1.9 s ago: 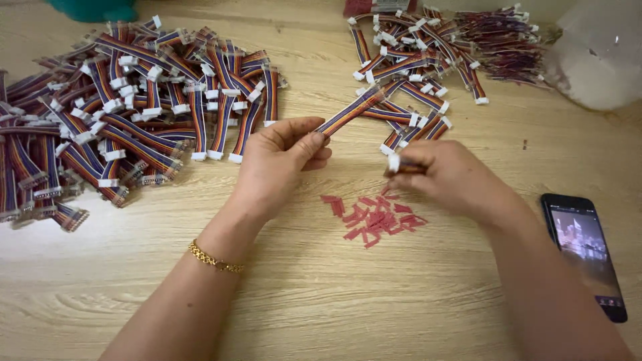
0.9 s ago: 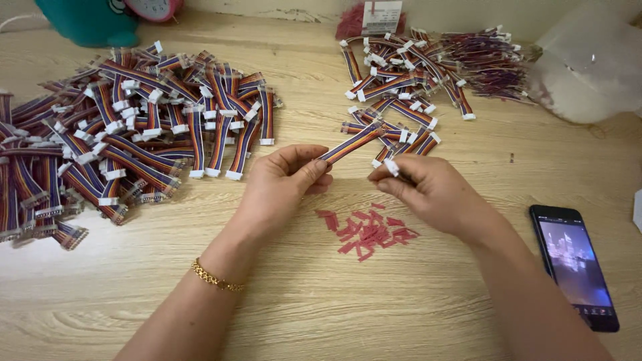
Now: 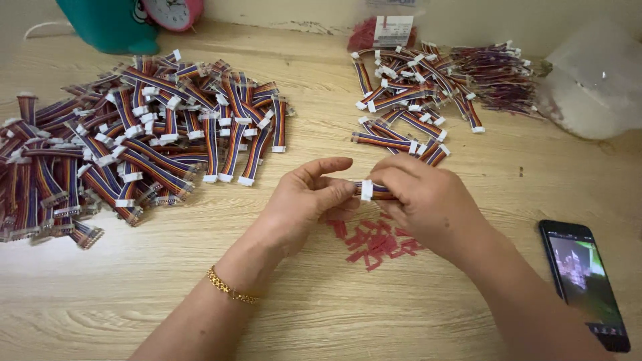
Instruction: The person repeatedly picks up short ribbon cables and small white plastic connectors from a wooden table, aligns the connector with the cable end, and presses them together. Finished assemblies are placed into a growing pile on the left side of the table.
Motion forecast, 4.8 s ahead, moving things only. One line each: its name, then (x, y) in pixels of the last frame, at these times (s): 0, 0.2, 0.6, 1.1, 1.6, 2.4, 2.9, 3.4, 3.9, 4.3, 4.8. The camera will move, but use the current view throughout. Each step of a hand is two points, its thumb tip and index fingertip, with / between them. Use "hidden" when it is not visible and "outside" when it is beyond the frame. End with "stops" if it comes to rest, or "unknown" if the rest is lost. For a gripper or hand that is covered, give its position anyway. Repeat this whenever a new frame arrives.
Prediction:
ribbon cable with white connector: (382, 192) (378, 198) (381, 190) (395, 192) (393, 192) (389, 198) (374, 190) (372, 189) (378, 188) (418, 149) (403, 163)
ribbon cable with white connector: (356, 189) (367, 187) (356, 184) (366, 191) (366, 193) (364, 192) (360, 179) (366, 183) (367, 185) (315, 130) (258, 131)
left hand: (352, 186)/(349, 165) (357, 193)/(347, 164) (353, 187)/(347, 160) (358, 190)/(343, 162) (357, 192)/(344, 166) (351, 188)/(341, 160) (337, 179)/(328, 158) (353, 189)/(351, 174) (363, 189)/(364, 175) (297, 141)/(299, 126) (318, 173)/(321, 137)
right hand: (379, 201)/(369, 179) (375, 213)/(366, 168) (361, 201)/(358, 184) (372, 204)/(370, 178) (370, 203)/(367, 184) (368, 204)/(361, 187) (357, 205)/(356, 164) (369, 190)/(379, 192) (377, 178)/(383, 191) (403, 161)/(406, 143) (408, 175)/(394, 153)

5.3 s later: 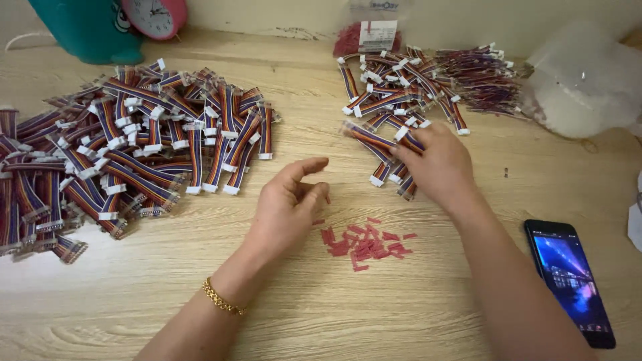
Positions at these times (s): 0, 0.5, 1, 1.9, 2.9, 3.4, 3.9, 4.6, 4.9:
ribbon cable with white connector: (411, 142) (380, 151) (397, 154) (377, 203) (356, 183) (334, 193) (331, 193) (377, 156) (370, 173)
ribbon cable with white connector: (373, 138) (341, 163) (343, 178) (324, 157) (327, 160) (328, 164) (330, 163) (332, 169) (335, 182)
left hand: (325, 191)/(325, 162) (326, 177)/(331, 158) (313, 172)/(317, 156) (294, 158)/(292, 148) (296, 161)/(297, 150) (298, 163)/(299, 153) (299, 165)/(300, 155) (305, 167)/(307, 157) (317, 175)/(317, 163)
right hand: (396, 150)/(406, 141) (348, 156)/(347, 163) (366, 171)/(366, 162) (374, 222)/(383, 214) (344, 195)/(349, 192) (335, 207)/(334, 192) (338, 204)/(335, 191) (357, 166)/(353, 168) (355, 178)/(349, 176)

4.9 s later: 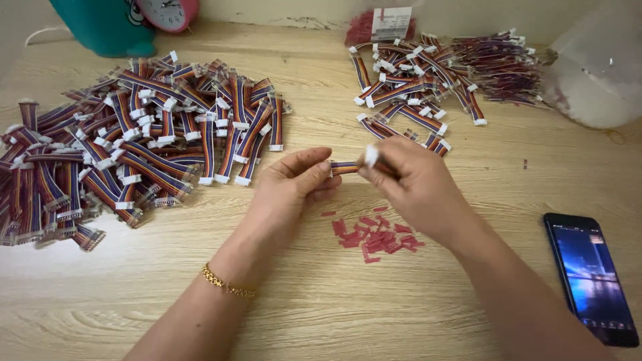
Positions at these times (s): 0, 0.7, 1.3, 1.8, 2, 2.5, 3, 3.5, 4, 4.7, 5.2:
ribbon cable with white connector: (382, 162) (370, 178) (366, 177) (377, 175) (373, 174) (371, 188) (375, 182) (375, 184) (375, 184) (375, 182) (372, 178)
ribbon cable with white connector: (347, 167) (346, 176) (341, 175) (352, 173) (348, 171) (351, 171) (352, 176) (352, 181) (353, 180) (351, 178) (349, 174)
left hand: (328, 164)/(328, 152) (344, 176)/(338, 161) (335, 179)/(331, 159) (345, 177)/(330, 155) (341, 173)/(325, 156) (331, 167)/(317, 157) (339, 172)/(325, 162) (345, 176)/(331, 160) (344, 176)/(332, 161) (338, 175)/(332, 166) (337, 171)/(330, 160)
right hand: (367, 167)/(360, 165) (363, 188)/(356, 148) (350, 183)/(345, 157) (359, 179)/(356, 170) (357, 177)/(352, 170) (363, 186)/(350, 165) (351, 189)/(348, 165) (354, 196)/(352, 173) (358, 195)/(358, 172) (350, 185)/(348, 168) (362, 178)/(370, 175)

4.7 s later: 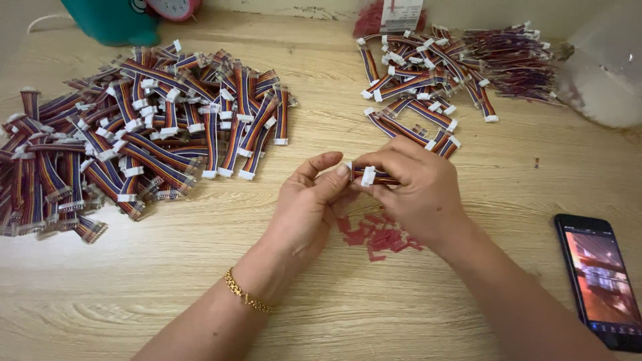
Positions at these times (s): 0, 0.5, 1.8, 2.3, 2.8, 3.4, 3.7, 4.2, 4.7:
ribbon cable with white connector: (381, 178) (379, 173) (428, 142) (413, 144) (413, 145) (402, 146) (399, 145) (413, 149) (408, 153)
ribbon cable with white connector: (357, 172) (355, 168) (242, 92) (252, 108) stops
ribbon cable with white connector: (386, 126) (386, 126) (386, 126) (388, 136) (388, 142) (385, 141) (377, 145) (368, 164) (361, 166)
left hand: (343, 169)/(337, 160) (343, 165)/(336, 154) (239, 120)/(221, 98) (317, 157)/(317, 130) (323, 160)/(321, 133) (327, 164)/(327, 137) (343, 165)/(331, 131) (348, 166)/(350, 156) (334, 157)/(335, 151)
right hand: (355, 180)/(354, 162) (368, 173)/(377, 170) (413, 150)/(416, 139) (407, 159)/(417, 146) (409, 158)/(413, 146) (401, 156)/(399, 143) (410, 157)/(400, 145) (391, 157)/(403, 168) (386, 165)/(388, 168)

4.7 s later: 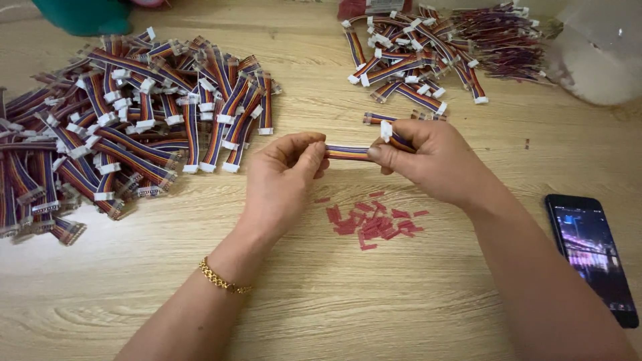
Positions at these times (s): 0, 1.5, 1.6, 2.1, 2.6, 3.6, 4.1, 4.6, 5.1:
ribbon cable with white connector: (397, 138) (397, 134) (395, 135) (373, 160) (369, 168) (374, 165) (374, 166) (363, 172) (365, 168)
ribbon cable with white connector: (348, 152) (348, 152) (349, 152) (351, 162) (346, 164) (348, 168) (348, 169) (340, 162) (352, 156)
left hand: (322, 146)/(323, 139) (330, 151)/(331, 143) (334, 153)/(334, 145) (346, 160)/(349, 153) (346, 159)/(349, 163) (341, 162)/(332, 145) (338, 158)/(331, 141) (345, 165)/(338, 144) (342, 161)/(336, 144)
right hand: (376, 151)/(378, 155) (370, 148)/(367, 138) (370, 151)/(367, 143) (354, 159)/(356, 152) (353, 171)/(342, 150) (354, 179)/(353, 164) (346, 175)/(344, 158) (346, 171)/(338, 158) (362, 163)/(368, 160)

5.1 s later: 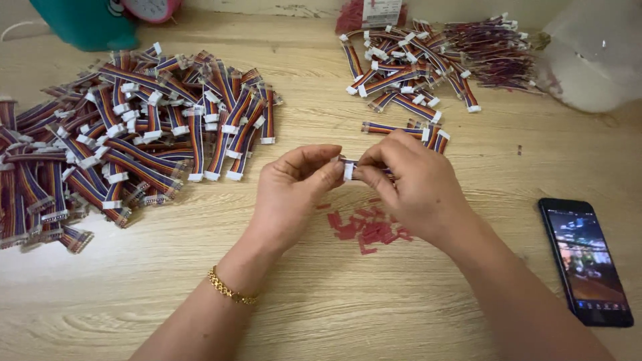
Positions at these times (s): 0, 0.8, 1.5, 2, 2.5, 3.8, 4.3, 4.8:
ribbon cable with white connector: (363, 172) (368, 173) (364, 170) (440, 129) (430, 127) (405, 154) (384, 188) (377, 180)
ribbon cable with white connector: (350, 161) (347, 168) (342, 166) (229, 104) stops
ribbon cable with white connector: (394, 129) (394, 129) (394, 129) (394, 129) (396, 118) (336, 138) stops
left hand: (341, 166)/(335, 151) (343, 170)/(344, 157) (341, 169)/(341, 158) (245, 120)/(227, 91) (322, 161)/(321, 135) (306, 144)/(308, 139) stops
right hand: (361, 168)/(366, 165) (359, 174)/(368, 172) (353, 170)/(360, 169) (422, 142)/(438, 126) (413, 134)/(425, 129) (383, 182)/(387, 170) (381, 200)/(383, 193) (372, 189)/(375, 188)

